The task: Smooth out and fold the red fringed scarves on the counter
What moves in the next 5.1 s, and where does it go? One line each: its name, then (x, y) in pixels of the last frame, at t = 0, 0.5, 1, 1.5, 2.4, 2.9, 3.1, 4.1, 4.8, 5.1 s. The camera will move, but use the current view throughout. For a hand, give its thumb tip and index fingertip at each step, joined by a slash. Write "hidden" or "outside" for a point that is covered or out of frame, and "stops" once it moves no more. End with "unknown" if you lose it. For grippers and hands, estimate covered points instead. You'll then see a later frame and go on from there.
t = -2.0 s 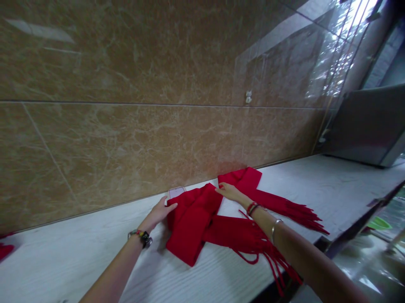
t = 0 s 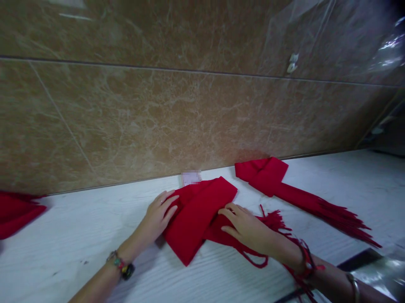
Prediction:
red fringed scarf: (202, 217) (205, 217) (205, 218) (207, 211) (214, 217) (213, 216) (211, 217) (210, 219) (207, 223) (207, 224)
left hand: (177, 207)/(181, 198) (194, 203)/(193, 206) (193, 203)/(196, 198) (195, 199)/(196, 187) (196, 199)/(196, 188) (200, 228)/(207, 211) (198, 225)/(203, 206) (172, 197)/(170, 190) (167, 205)/(168, 194) (177, 210)/(179, 202)
right hand: (223, 229)/(216, 216) (228, 218)/(222, 207) unknown

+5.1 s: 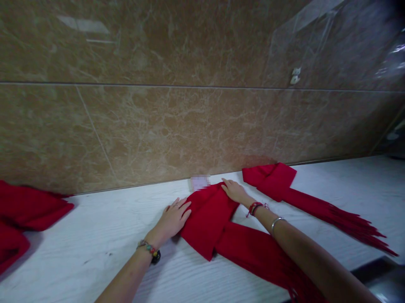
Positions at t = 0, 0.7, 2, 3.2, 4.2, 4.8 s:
red fringed scarf: (216, 226) (215, 218) (212, 216) (212, 229) (212, 226) (215, 225)
left hand: (189, 210)/(191, 203) (184, 189)/(185, 189) (190, 200)/(202, 201) (178, 204)/(181, 197) (179, 218)/(187, 214) (187, 221)/(196, 215)

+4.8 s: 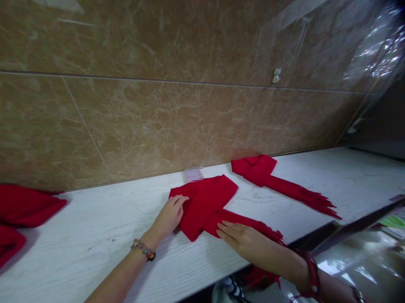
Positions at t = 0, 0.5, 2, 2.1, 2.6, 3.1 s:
left hand: (183, 207)/(191, 202) (201, 196)/(204, 191) (181, 199)/(184, 191) (178, 195)/(179, 188) (173, 190)/(175, 188) (170, 191)/(170, 190)
right hand: (233, 239)/(215, 233) (233, 211)/(226, 207) (224, 237)/(212, 231) (225, 223)/(216, 217) (226, 177)/(225, 175) unknown

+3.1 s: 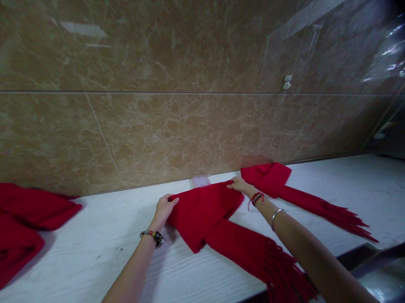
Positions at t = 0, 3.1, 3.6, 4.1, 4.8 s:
red fringed scarf: (213, 219) (272, 177) (270, 180) (272, 180) (279, 178)
left hand: (178, 198)/(178, 198) (256, 169)/(244, 158) (250, 165)/(248, 164) (248, 167)/(243, 162) (256, 173)/(255, 168)

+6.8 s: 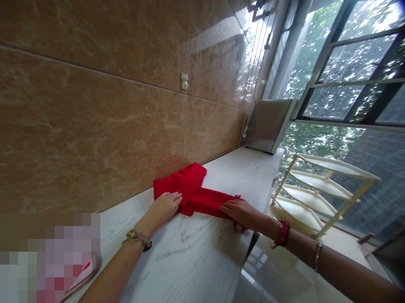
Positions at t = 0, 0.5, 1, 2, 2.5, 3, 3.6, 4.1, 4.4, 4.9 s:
red fringed scarf: (192, 192) (193, 192) (191, 191) (186, 194) (186, 190) (192, 196) (192, 196) (184, 197) (188, 199) (192, 196)
left hand: (177, 204)/(184, 201) (177, 207)/(182, 198) (180, 209)/(174, 189) (159, 199)/(164, 196) (164, 209)/(173, 195) (160, 183)/(154, 180) (159, 185)/(154, 183) (174, 194)/(174, 186) (172, 186)/(171, 185) (185, 198)/(179, 191)
right hand: (228, 210)/(219, 209) (250, 211)/(241, 215) (203, 203)/(193, 194) (194, 200)/(186, 197) (191, 219)/(182, 205) unknown

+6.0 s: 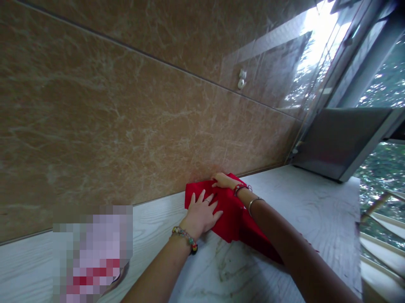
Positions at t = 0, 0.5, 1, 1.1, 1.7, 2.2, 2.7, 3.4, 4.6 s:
left hand: (223, 212)/(220, 202) (223, 210)/(215, 201) (214, 204)/(211, 199) (214, 203)/(211, 197) (211, 203)/(212, 203) (223, 210)/(214, 201) (224, 209)/(215, 201) (222, 206)/(216, 202) (221, 211)/(209, 197)
right hand: (212, 186)/(211, 183) (212, 184)/(210, 178) (218, 191)/(211, 186) (220, 193)/(212, 187) (224, 195)/(217, 188) (226, 181)/(224, 173) (221, 196)/(214, 201) (222, 196)/(214, 201) (227, 189)/(224, 180)

